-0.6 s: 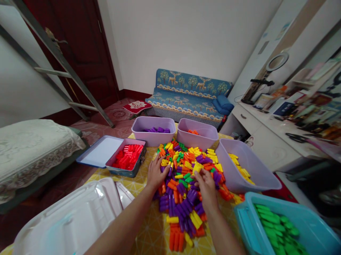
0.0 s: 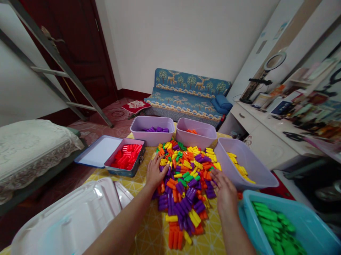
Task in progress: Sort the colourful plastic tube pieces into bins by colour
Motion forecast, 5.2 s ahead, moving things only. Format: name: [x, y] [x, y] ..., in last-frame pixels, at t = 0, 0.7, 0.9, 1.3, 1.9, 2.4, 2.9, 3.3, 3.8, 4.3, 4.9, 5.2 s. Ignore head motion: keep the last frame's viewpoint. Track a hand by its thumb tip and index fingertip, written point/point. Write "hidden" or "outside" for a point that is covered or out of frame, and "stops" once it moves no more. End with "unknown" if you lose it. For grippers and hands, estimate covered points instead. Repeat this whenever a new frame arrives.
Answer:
left hand: [168, 165]/[164, 157] [168, 165]/[164, 157] [168, 165]/[164, 157] [168, 165]/[165, 157] [167, 165]/[164, 157] [168, 165]/[164, 157] [166, 164]/[164, 156] [167, 168]/[167, 158] [198, 182]/[206, 174] [175, 162]/[174, 154] [142, 154]/[137, 147] [166, 186]/[175, 176]
right hand: [219, 174]/[216, 172] [205, 188]/[202, 189] [205, 187]/[203, 187] [204, 189]/[200, 184] [202, 188]/[201, 178] [203, 186]/[201, 176] [202, 186]/[202, 176] [202, 185]/[202, 176] stops

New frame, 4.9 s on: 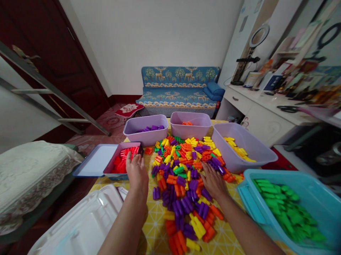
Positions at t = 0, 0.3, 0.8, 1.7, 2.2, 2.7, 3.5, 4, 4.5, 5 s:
left hand: [139, 155]/[133, 149] [168, 182]/[176, 170] [176, 181]/[174, 168] [182, 156]/[178, 146] [183, 169]/[187, 159] [171, 177]/[176, 173] [177, 164]/[178, 161] [177, 165]/[178, 160] [177, 159]/[176, 159] [179, 160]/[176, 156]

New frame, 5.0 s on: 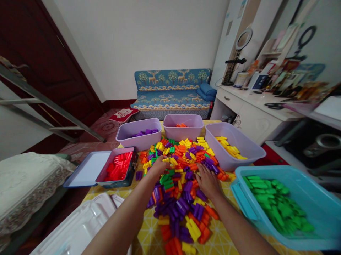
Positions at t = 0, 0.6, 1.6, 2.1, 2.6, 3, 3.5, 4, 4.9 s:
left hand: [173, 163]/[170, 158] [188, 173]/[188, 171] [161, 170]/[154, 160] [163, 171]/[155, 160] stops
right hand: [198, 174]/[197, 164] [198, 173]/[196, 165] [198, 173]/[197, 165] [199, 175]/[193, 165] [179, 164]/[176, 155] [180, 163]/[180, 161] [186, 172]/[185, 175] [184, 171]/[184, 172] [185, 170]/[185, 170]

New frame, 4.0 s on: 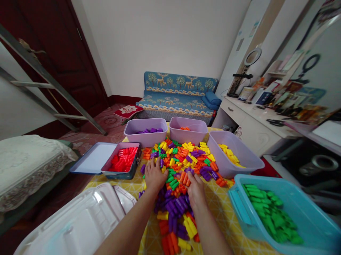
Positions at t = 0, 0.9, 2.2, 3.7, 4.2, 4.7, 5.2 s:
right hand: [188, 170]/[187, 172] [190, 170]/[188, 170] [177, 170]/[178, 169] [208, 173]/[209, 167] [204, 175]/[210, 171] [190, 173]/[191, 164] [204, 175]/[206, 169]

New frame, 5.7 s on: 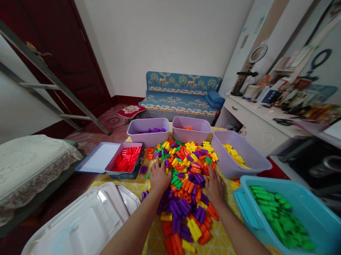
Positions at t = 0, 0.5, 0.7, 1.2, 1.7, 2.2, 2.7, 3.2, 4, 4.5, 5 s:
left hand: [169, 171]/[165, 161] [169, 171]/[165, 161] [169, 171]/[165, 161] [169, 171]/[165, 161] [169, 171]/[165, 161] [169, 171]/[165, 161] [169, 171]/[165, 161] [169, 171]/[165, 161] [167, 170]/[165, 161] [175, 171]/[180, 165] [174, 163]/[173, 160]

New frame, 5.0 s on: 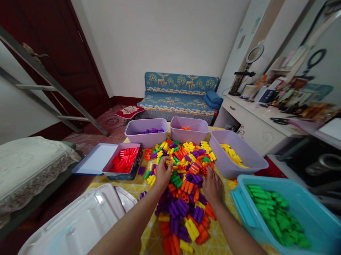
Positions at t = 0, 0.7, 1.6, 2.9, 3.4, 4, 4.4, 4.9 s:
yellow tube piece: [169, 163] [211, 146] hidden hidden hidden hidden hidden hidden
green tube piece: hidden hidden [183, 181] [183, 181] [183, 181] [183, 181] [182, 174] [196, 166]
left hand: [172, 163]/[171, 160] [213, 150]/[211, 144] [157, 167]/[155, 162] [156, 183]/[151, 174] [166, 187]/[160, 177] [167, 165]/[168, 159] stops
right hand: [206, 176]/[206, 167] [206, 176]/[207, 167] [206, 176]/[207, 168] [206, 177]/[207, 168] [206, 176]/[207, 168] [209, 177]/[206, 168] [183, 171]/[179, 164] [196, 171]/[197, 167]

